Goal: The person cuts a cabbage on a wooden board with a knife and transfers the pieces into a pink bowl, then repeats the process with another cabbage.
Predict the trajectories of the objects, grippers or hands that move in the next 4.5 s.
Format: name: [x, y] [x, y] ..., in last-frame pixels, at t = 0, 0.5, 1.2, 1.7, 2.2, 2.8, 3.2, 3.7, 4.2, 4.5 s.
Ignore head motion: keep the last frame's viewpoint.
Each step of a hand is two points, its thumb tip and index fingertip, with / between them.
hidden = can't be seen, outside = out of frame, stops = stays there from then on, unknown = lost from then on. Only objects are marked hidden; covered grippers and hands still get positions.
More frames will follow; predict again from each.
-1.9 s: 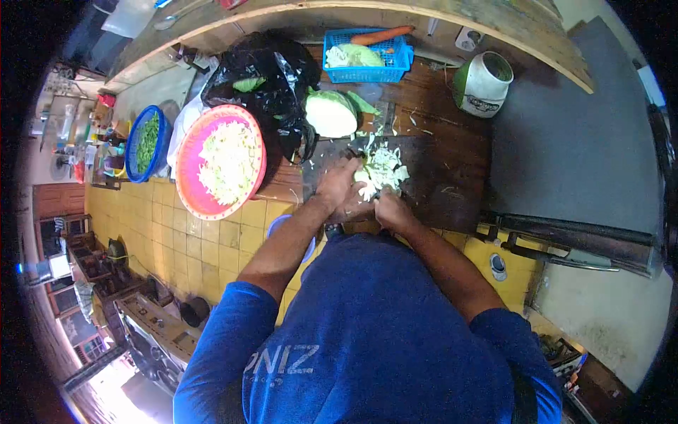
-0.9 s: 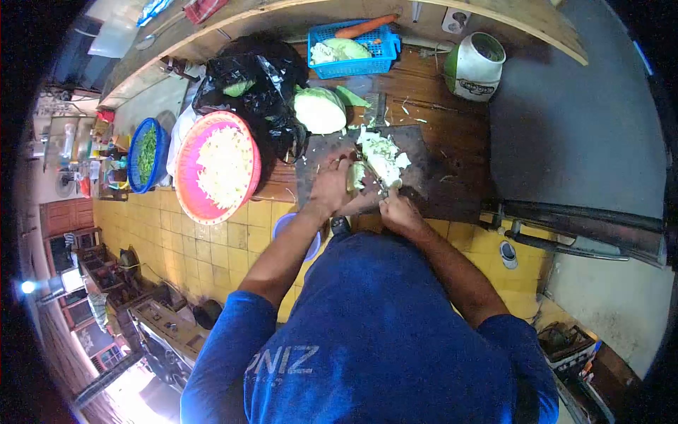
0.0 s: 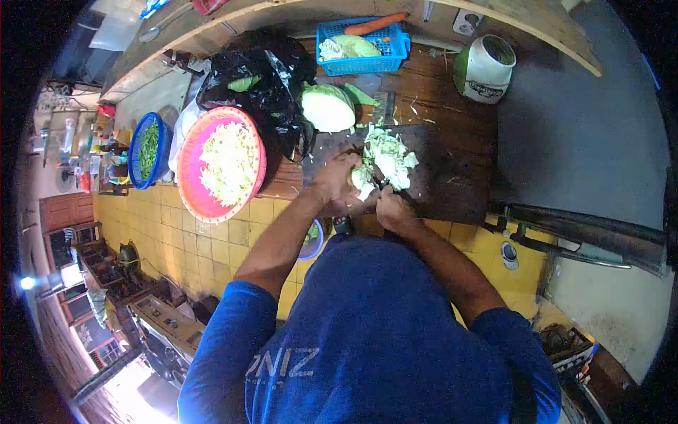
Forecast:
kitchen knife: [378, 178] [375, 180] [374, 175] [370, 177] [366, 178] [361, 180] [352, 178] [349, 172] [353, 176] [364, 168]
left hand: [356, 192]/[357, 164] [354, 189]/[354, 164] [353, 187]/[354, 164] [354, 188]/[348, 168] [351, 188]/[348, 170] [352, 185]/[346, 172] [350, 187]/[342, 175] [343, 181]/[341, 175] [347, 196]/[348, 182] [342, 207]/[345, 188]
right hand: [379, 199]/[386, 193] [376, 202]/[383, 195] [374, 195]/[380, 189] [372, 195]/[379, 190] [372, 193]/[379, 186] [368, 195]/[374, 192] [369, 196]/[375, 190] [364, 199]/[372, 193] [364, 195]/[373, 188] [362, 196]/[374, 187]

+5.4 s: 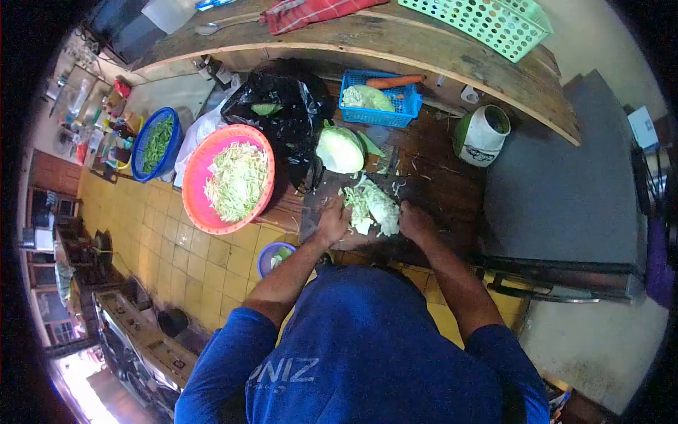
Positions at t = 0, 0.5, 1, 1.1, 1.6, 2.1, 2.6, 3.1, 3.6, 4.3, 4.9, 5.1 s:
pink bowl: [228, 179] [228, 179] [224, 195] [220, 217] [310, 290] [355, 265] [364, 267] [354, 273] [354, 271] [333, 273] [319, 271] [286, 283]
kitchen knife: [396, 193] [400, 204] [407, 169] [405, 194] [370, 182] [379, 209] [387, 238] [383, 244] [379, 251] [378, 212] stops
chopped cabbage: [372, 208] [367, 212] [367, 212] [367, 212] [367, 212] [373, 249] [375, 250] [359, 273] [357, 271] [339, 273] [327, 272] [294, 282]
left hand: [351, 205]/[343, 192] [247, 218]/[264, 217] [237, 236]/[239, 228] [234, 266]/[236, 256] [311, 327]/[305, 321] [346, 295]/[344, 291] [352, 288]/[354, 287] [346, 300]/[344, 297] [344, 299]/[344, 293] [336, 301]/[340, 301] [325, 302]/[327, 299] [300, 315]/[300, 313]
right hand: [405, 212]/[409, 202] [414, 221]/[419, 211] [417, 188]/[422, 178] [414, 200]/[418, 190] [388, 190]/[388, 179] [381, 226]/[372, 223] [416, 234]/[418, 226] [398, 218]/[404, 213] [401, 255]/[403, 244] [405, 148]/[404, 141] [372, 212]/[372, 207] [397, 216]/[402, 204]

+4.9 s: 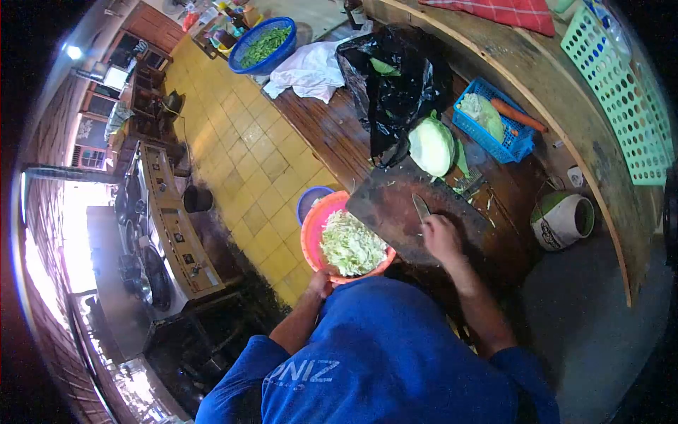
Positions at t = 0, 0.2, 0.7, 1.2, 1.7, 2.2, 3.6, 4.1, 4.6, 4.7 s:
pink bowl: [346, 240] [311, 231] [275, 133] [317, 113] stops
kitchen knife: [425, 215] [425, 215] [425, 215] [425, 215] [434, 238] [465, 273] hidden hidden [401, 243] [401, 243]
chopped cabbage: [353, 244] [319, 234] [286, 139] [325, 121] stops
cabbage half: [432, 147] [432, 147] [432, 147] [432, 147] [434, 146] [423, 174] [418, 218] [402, 211] stops
loose cabbage leaf: [462, 159] [462, 159] [462, 159] [462, 159] [462, 159] [462, 159] [453, 154] [360, 257] [342, 211] [334, 167]
left hand: [333, 268]/[336, 267] [305, 265]/[306, 263] [263, 173]/[268, 173] [298, 153]/[299, 152] [428, 173]/[452, 148] [434, 179]/[452, 171] [400, 235]/[422, 195] [349, 245]/[348, 243] [276, 185]/[284, 183] [268, 157]/[277, 149]
right hand: [424, 223]/[427, 218] [444, 241]/[455, 234] [434, 247]/[450, 239] [433, 251]/[447, 249] [431, 262]/[447, 259] [443, 289]/[453, 289] [458, 163]/[460, 160] [355, 247]/[357, 243] [322, 198]/[322, 195] [306, 157]/[306, 145]

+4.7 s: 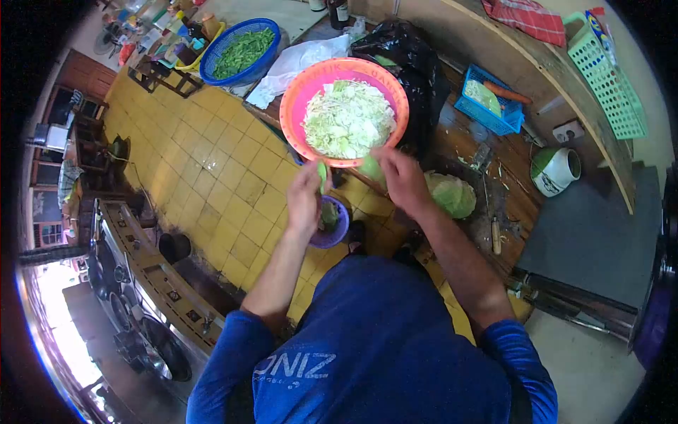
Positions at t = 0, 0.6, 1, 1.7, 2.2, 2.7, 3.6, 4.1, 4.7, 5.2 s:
kitchen knife: [493, 219] [507, 209] [513, 205] [502, 207] [489, 209] [489, 206] [478, 207] [486, 207] [498, 207] [467, 218]
cabbage half: [447, 196] [455, 199] [457, 199] [462, 207] [461, 207] [461, 207] [459, 207] [459, 208] [460, 205] [460, 201]
loose cabbage leaf: [372, 169] [313, 100] stops
left hand: [316, 170]/[319, 159] [454, 215]/[466, 189] [469, 223]/[487, 199] [463, 221]/[468, 192] [454, 217]/[467, 191] [457, 218]/[463, 191] [454, 217]/[463, 192] [455, 218]/[462, 194] [458, 214]/[465, 191] [458, 210]/[466, 184]
right hand: [382, 160]/[376, 147] [494, 228]/[507, 219] [492, 228]/[502, 222] [478, 238]/[486, 225] [475, 238]/[481, 232] [476, 240]/[482, 232] [460, 238]/[463, 229] [466, 240]/[466, 231] [475, 230]/[476, 229] [453, 254]/[456, 250]

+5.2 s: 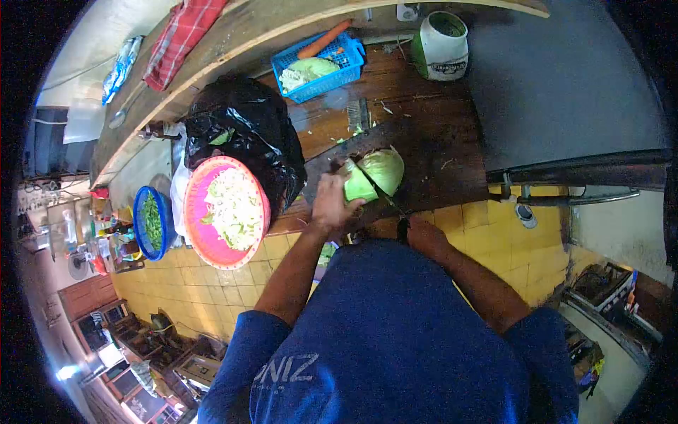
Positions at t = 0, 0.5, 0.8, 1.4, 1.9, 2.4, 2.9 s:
kitchen knife: [380, 193] [433, 220] [459, 195] [405, 200] [386, 195] [401, 192] [383, 142]
cabbage half: [373, 175] [389, 170] [384, 160] [373, 183] [375, 183] [367, 180] [352, 183]
left hand: [361, 199]/[346, 172] [381, 174]/[401, 158] [383, 170]/[386, 154] [373, 187]/[358, 167] [380, 198]/[366, 181] [370, 191]/[354, 175] [370, 199]/[361, 172]
right hand: [407, 224]/[410, 215] [447, 234]/[448, 222] [466, 213]/[471, 201] [412, 217]/[418, 206] [401, 226]/[409, 217] [417, 224]/[424, 213] [388, 176]/[392, 154]

